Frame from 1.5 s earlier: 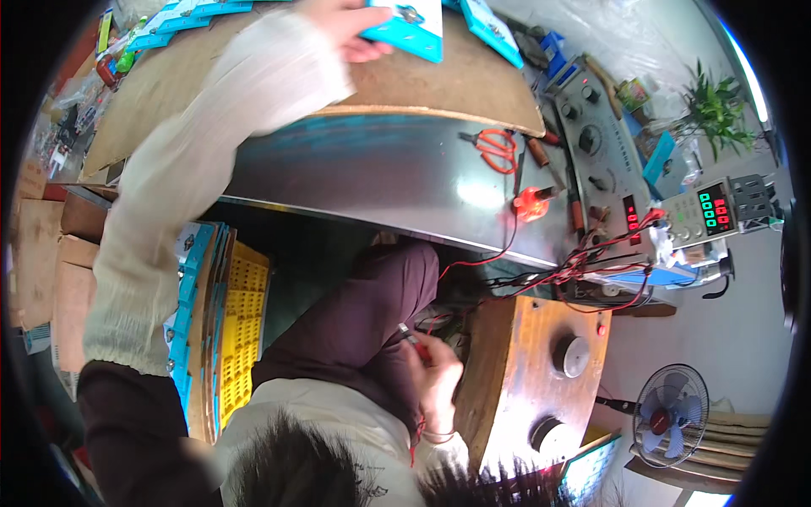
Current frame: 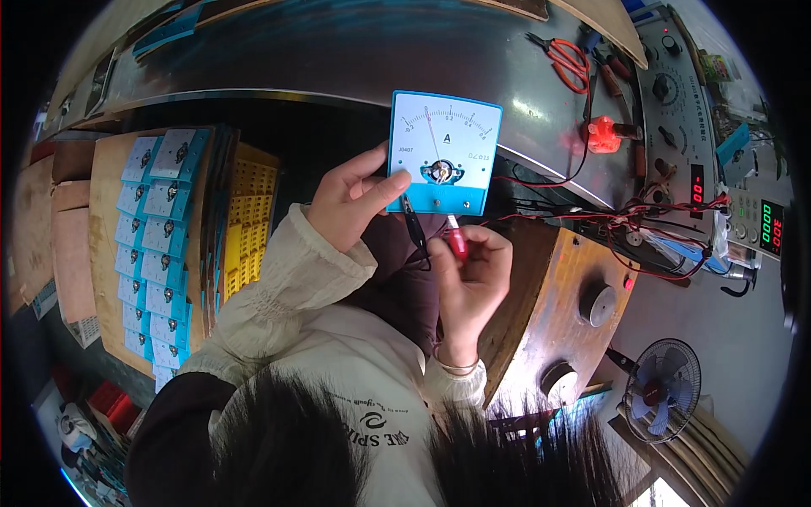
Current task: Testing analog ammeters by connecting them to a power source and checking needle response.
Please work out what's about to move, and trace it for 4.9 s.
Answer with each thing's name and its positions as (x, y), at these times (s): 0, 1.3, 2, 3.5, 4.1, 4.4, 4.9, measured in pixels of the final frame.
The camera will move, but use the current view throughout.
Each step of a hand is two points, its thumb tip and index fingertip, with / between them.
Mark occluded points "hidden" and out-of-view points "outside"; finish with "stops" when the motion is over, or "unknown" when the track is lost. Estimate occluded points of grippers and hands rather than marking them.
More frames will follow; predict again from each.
blue and white analog ammeter: (442, 155) (590, 393) (587, 401) (629, 320) (489, 212) (424, 162) (453, 176)
red alligator clip lead: (456, 240) hidden hidden hidden (472, 258) (425, 229) (446, 243)
black alligator clip lead: (413, 226) hidden hidden hidden hidden (399, 229) (422, 243)
left hand: (408, 178)/(411, 147) (496, 271)/(506, 244) (494, 306)/(508, 284) (449, 245)/(466, 216) (450, 239)/(453, 209) (396, 186)/(394, 142) (427, 201)/(422, 156)
right hand: (431, 243)/(465, 230) (576, 378)/(586, 408) (576, 385)/(582, 417) (613, 305)/(624, 332) (427, 236)/(532, 226) (420, 242)/(428, 233) (439, 256)/(450, 247)

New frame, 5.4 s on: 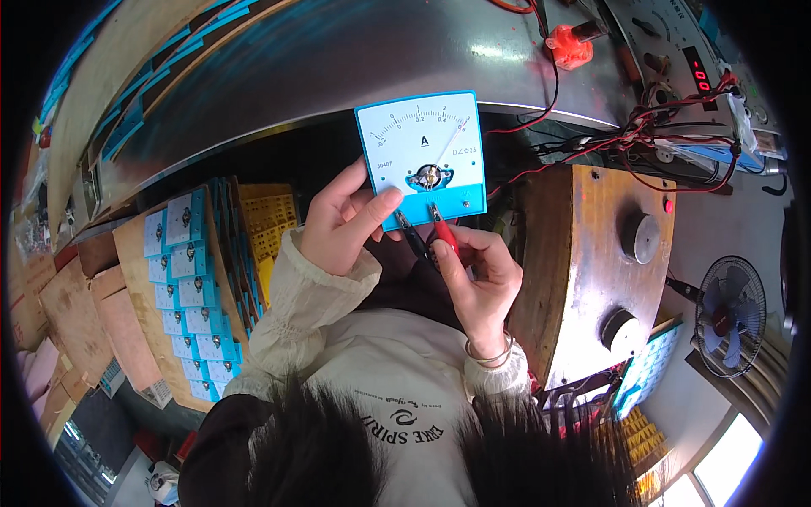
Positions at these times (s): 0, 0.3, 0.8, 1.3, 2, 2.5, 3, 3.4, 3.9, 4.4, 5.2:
blue and white analog ammeter: (422, 158) (425, 159) (380, 144) (352, 148) (346, 168) (172, 442) (249, 437) hidden hidden hidden hidden
red alligator clip lead: (442, 232) (445, 231) (424, 222) (429, 230) (393, 260) (391, 217) (383, 235) (427, 211) (419, 242) (476, 238) (405, 237)
black alligator clip lead: (413, 238) (413, 239) (384, 234) (366, 233) (367, 245) hidden hidden hidden (401, 235) (390, 232) (369, 226)
left hand: (396, 193)/(391, 153) (399, 194)/(393, 150) (351, 189)/(347, 143) (328, 188)/(325, 153) (324, 211)/(318, 158) (182, 444)/(178, 447) (216, 426)/(216, 418) (155, 394)/(146, 404) unknown
right hand: (438, 245)/(451, 232) (439, 245)/(453, 232) (415, 232)/(431, 223) (418, 233)/(431, 217) (369, 260)/(379, 241) (371, 219)/(386, 201) (363, 238)/(376, 224) (404, 208)/(414, 199) (405, 245)/(412, 233) (463, 237)/(477, 230) (384, 246)/(419, 216)

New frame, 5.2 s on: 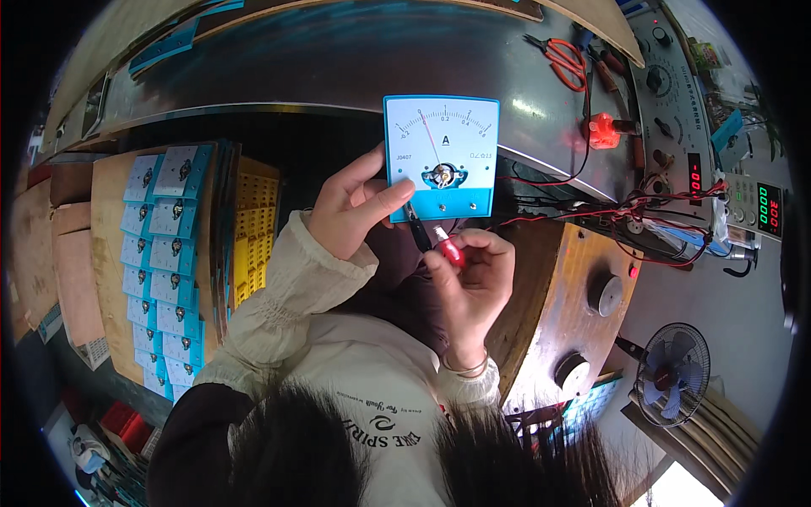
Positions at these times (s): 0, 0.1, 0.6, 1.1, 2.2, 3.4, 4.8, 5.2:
blue and white analog ammeter: (441, 158) (442, 160) (459, 164) (580, 294) (603, 393) (600, 380) (452, 179) (446, 176)
red alligator clip lead: (449, 250) (463, 251) (462, 236) hidden hidden hidden (451, 248) (451, 245)
left hand: (409, 185)/(405, 137) (410, 186)/(405, 140) (427, 193)/(416, 143) (497, 304)/(513, 245) (514, 304)/(527, 267) (485, 273)/(501, 256) (415, 200)/(406, 160) (409, 198)/(402, 159)
right hand: (427, 253)/(465, 235) (447, 253)/(474, 249) (447, 241)/(477, 236) (533, 307)/(590, 306) (588, 379)/(596, 407) (587, 367)/(599, 392) (442, 253)/(457, 243) (441, 250)/(457, 240)

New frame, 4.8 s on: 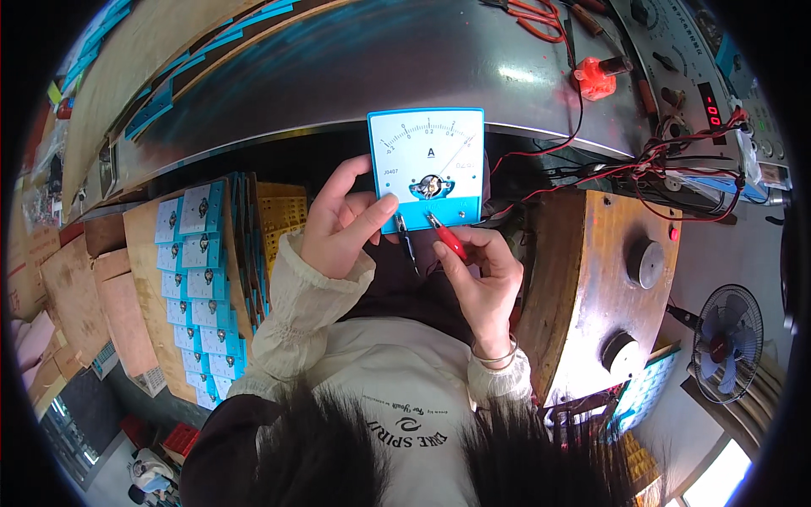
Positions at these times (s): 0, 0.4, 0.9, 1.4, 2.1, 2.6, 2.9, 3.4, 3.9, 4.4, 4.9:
blue and white analog ammeter: (428, 169) (422, 167) (397, 153) (127, 312) (212, 422) (216, 410) hidden hidden hidden hidden hidden
blue and white analog ammeter: hidden hidden hidden hidden hidden hidden hidden hidden hidden (109, 35) (285, 109)
red alligator clip lead: (449, 240) (448, 237) (453, 238) (389, 244) (394, 237) (452, 215) (428, 218) (478, 239) (489, 215) (481, 242) (477, 226)
left hand: (392, 198)/(383, 160) (386, 198)/(378, 159) (362, 193)/(353, 159) (149, 334)/(136, 330) (222, 432)/(221, 432) (157, 387)/(145, 400) unknown
right hand: (440, 247)/(455, 234) (438, 243)/(453, 230) (443, 240)/(456, 238) (368, 251)/(378, 238) (373, 240)/(388, 235) (438, 213)/(449, 209) (412, 220)/(424, 210) (465, 237)/(477, 232) (475, 213)/(488, 207) (463, 239)/(477, 231) (453, 214)/(468, 211)

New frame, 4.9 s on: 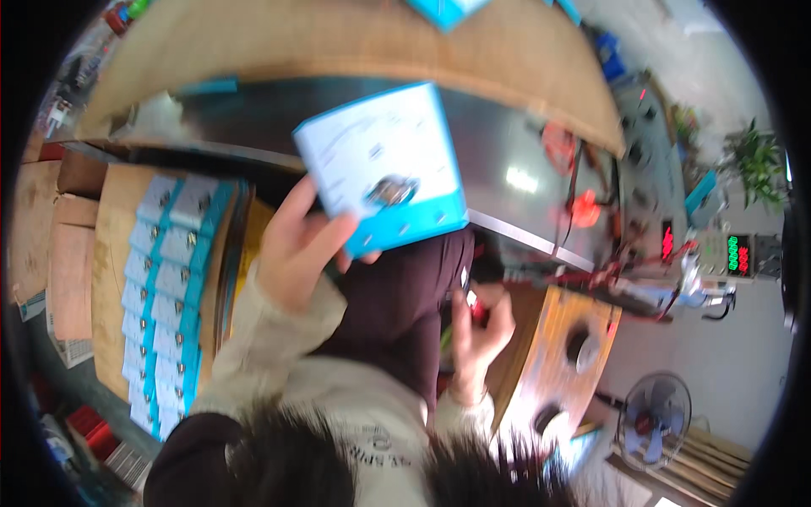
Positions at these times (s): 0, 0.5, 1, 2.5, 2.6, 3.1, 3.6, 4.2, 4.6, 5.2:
blue and white analog ammeter: (384, 171) (476, 245) (472, 240) (577, 440) (580, 441) (578, 440) (577, 442) (578, 427) (461, 250) (438, 244)
red alligator clip lead: (475, 305) (458, 328) (480, 314) hidden hidden hidden hidden hidden (448, 299) (436, 303)
black alligator clip lead: hidden (447, 305) (447, 303) hidden hidden hidden hidden hidden hidden (417, 305)
left hand: (349, 217)/(343, 169) (451, 269)/(441, 220) (449, 259)/(441, 219) (487, 368)/(503, 338) (481, 376)/(498, 347) (480, 361)/(497, 334) (480, 365)/(497, 339) (469, 337)/(488, 318) (426, 276)/(430, 251) (415, 268)/(409, 226)
right hand: (457, 292)/(471, 293) (431, 318)/(457, 308) (472, 313)/(486, 317) (569, 429)/(577, 456) (569, 430)/(578, 457) (568, 429)/(575, 456) (566, 430)/(575, 457) (564, 412)/(581, 439) (410, 293)/(508, 263) (428, 308)/(439, 301)

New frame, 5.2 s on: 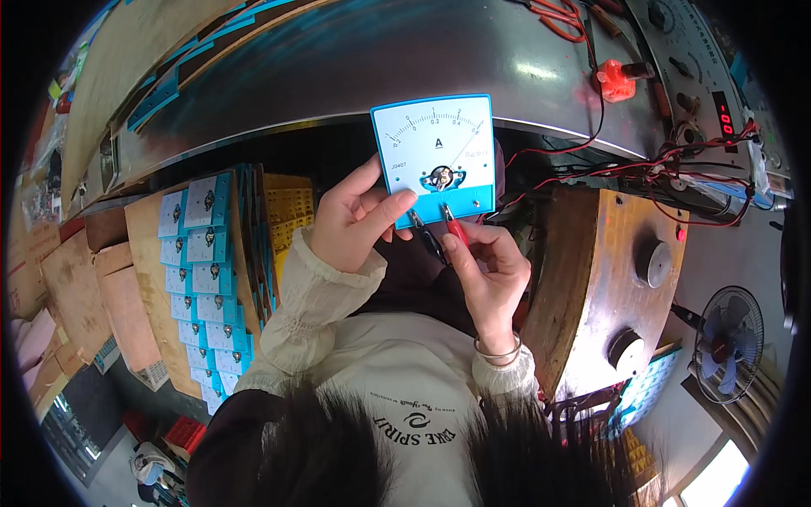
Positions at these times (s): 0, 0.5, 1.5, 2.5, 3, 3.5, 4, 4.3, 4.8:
blue and white analog ammeter: (435, 160) (445, 172) (407, 158) (472, 145) (130, 228) (147, 221) (143, 224) (140, 227) (126, 239)
red alligator clip lead: (455, 231) (461, 243) (437, 232) (503, 262) (449, 245) (464, 249) (469, 237) (492, 259) (485, 260)
black alligator clip lead: (428, 240) (433, 250) (402, 243) hidden hidden hidden hidden hidden (464, 236)
left hand: (410, 196)/(398, 148) (420, 205)/(414, 159) (378, 202)/(376, 155) (448, 205)/(433, 172) (134, 235)/(135, 238) (135, 239)/(136, 248) unknown
right hand: (447, 239)/(459, 227) (453, 256)/(468, 239) (433, 243)/(447, 230) (479, 256)/(502, 236) (427, 241)/(436, 229) (447, 249)/(455, 239) (450, 236)/(465, 224) (480, 256)/(494, 250) (447, 245)/(469, 234)

